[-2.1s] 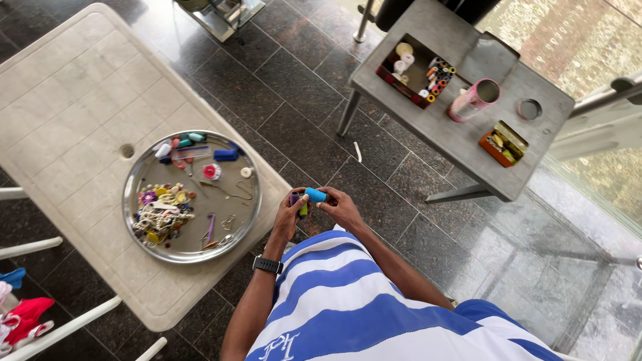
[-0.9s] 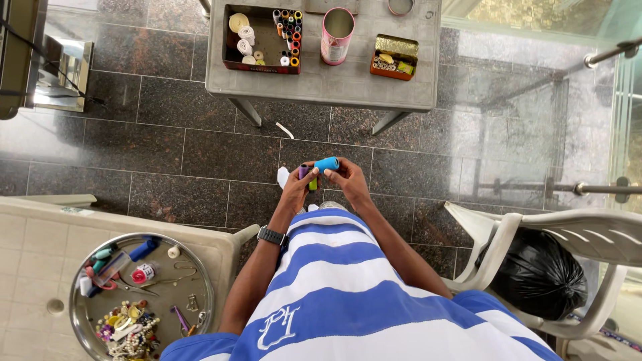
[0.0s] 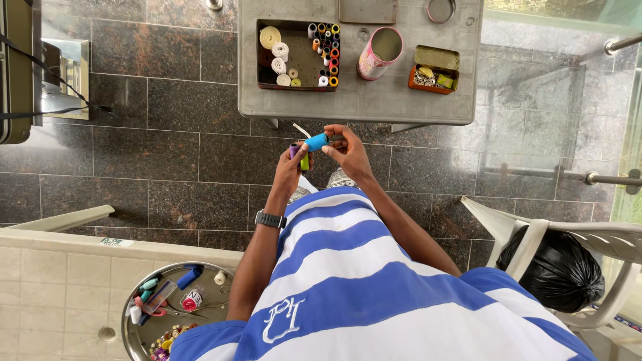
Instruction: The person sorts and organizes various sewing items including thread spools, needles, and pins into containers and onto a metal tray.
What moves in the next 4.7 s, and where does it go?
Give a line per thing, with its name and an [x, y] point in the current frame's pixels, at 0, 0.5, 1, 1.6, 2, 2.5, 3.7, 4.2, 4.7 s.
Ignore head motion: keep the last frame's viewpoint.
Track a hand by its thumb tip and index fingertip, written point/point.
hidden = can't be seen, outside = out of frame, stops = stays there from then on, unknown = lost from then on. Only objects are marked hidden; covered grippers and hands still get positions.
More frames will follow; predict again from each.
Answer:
light blue thread spool: [316, 142] [318, 114] [324, 58] [327, 35] [330, 43] [330, 42] hidden hidden [323, 16]
lime green thread spool: [304, 161] [305, 129] [308, 76] [302, 45] [299, 40] [297, 43] [308, 29] [316, 16] outside
purple thread spool: [294, 150] [296, 124] [296, 82] [291, 58] [289, 54] [288, 57] [296, 51] [298, 50] [292, 51]
dark grey thread spool: hidden hidden hidden hidden [295, 70] [293, 74] [305, 60] [308, 60] [301, 61]
left hand: [303, 147]/[308, 146] [306, 118]/[311, 124] [306, 76]/[309, 80] [300, 52]/[304, 57] [299, 48]/[301, 54] [297, 52]/[299, 57] [303, 44]/[307, 45] [306, 44]/[310, 45] [299, 42]/[303, 46]
right hand: [324, 150]/[326, 130] [324, 122]/[325, 109] [327, 74]/[329, 61] [329, 50]/[331, 38] [331, 57]/[332, 44] [333, 56]/[331, 45] [319, 45]/[319, 38] [319, 44]/[320, 36] [331, 28]/[333, 20]

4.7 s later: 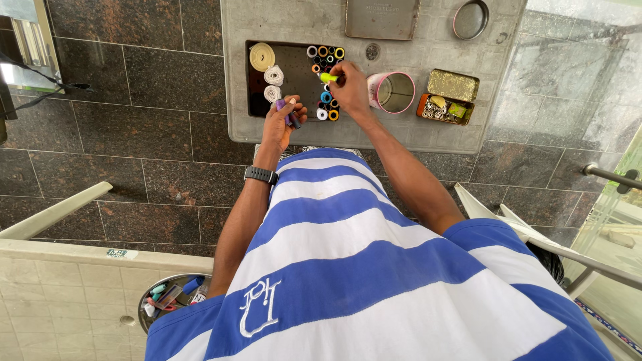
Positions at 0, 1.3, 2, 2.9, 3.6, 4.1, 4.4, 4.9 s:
lime green thread spool: [328, 77] [326, 87] [321, 89] stops
dark grey thread spool: [294, 120] [288, 121] [286, 122] [301, 112] [318, 83] [326, 81] stops
left hand: [292, 101]/[296, 98] [283, 103]/[289, 99] [281, 103]/[288, 100] [294, 109]/[298, 106] [290, 108]/[292, 105] [284, 112]/[286, 109] stops
right hand: [331, 81]/[334, 73] [326, 88]/[324, 83] [328, 97]/[327, 85] [306, 119]/[306, 110] [323, 89]/[323, 81] [329, 85]/[324, 78] stops

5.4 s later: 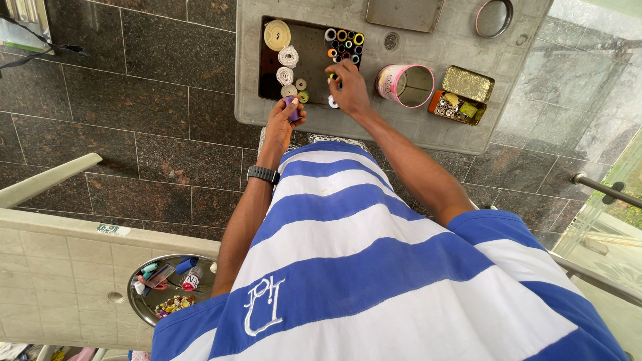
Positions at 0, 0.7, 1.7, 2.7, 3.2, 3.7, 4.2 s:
purple thread spool: [291, 107] [309, 102] [315, 103] hidden hidden hidden hidden
left hand: [295, 100]/[298, 98] [310, 103]/[307, 96] [317, 105]/[315, 98] [320, 107]/[315, 93] [328, 136]/[323, 122] [306, 200]/[301, 185] [308, 250]/[306, 235]
right hand: [331, 81]/[329, 72] [335, 115]/[335, 107] [354, 119]/[353, 112] [351, 130]/[355, 114] [347, 132]/[343, 121] [335, 194]/[324, 173] [336, 257]/[312, 242]

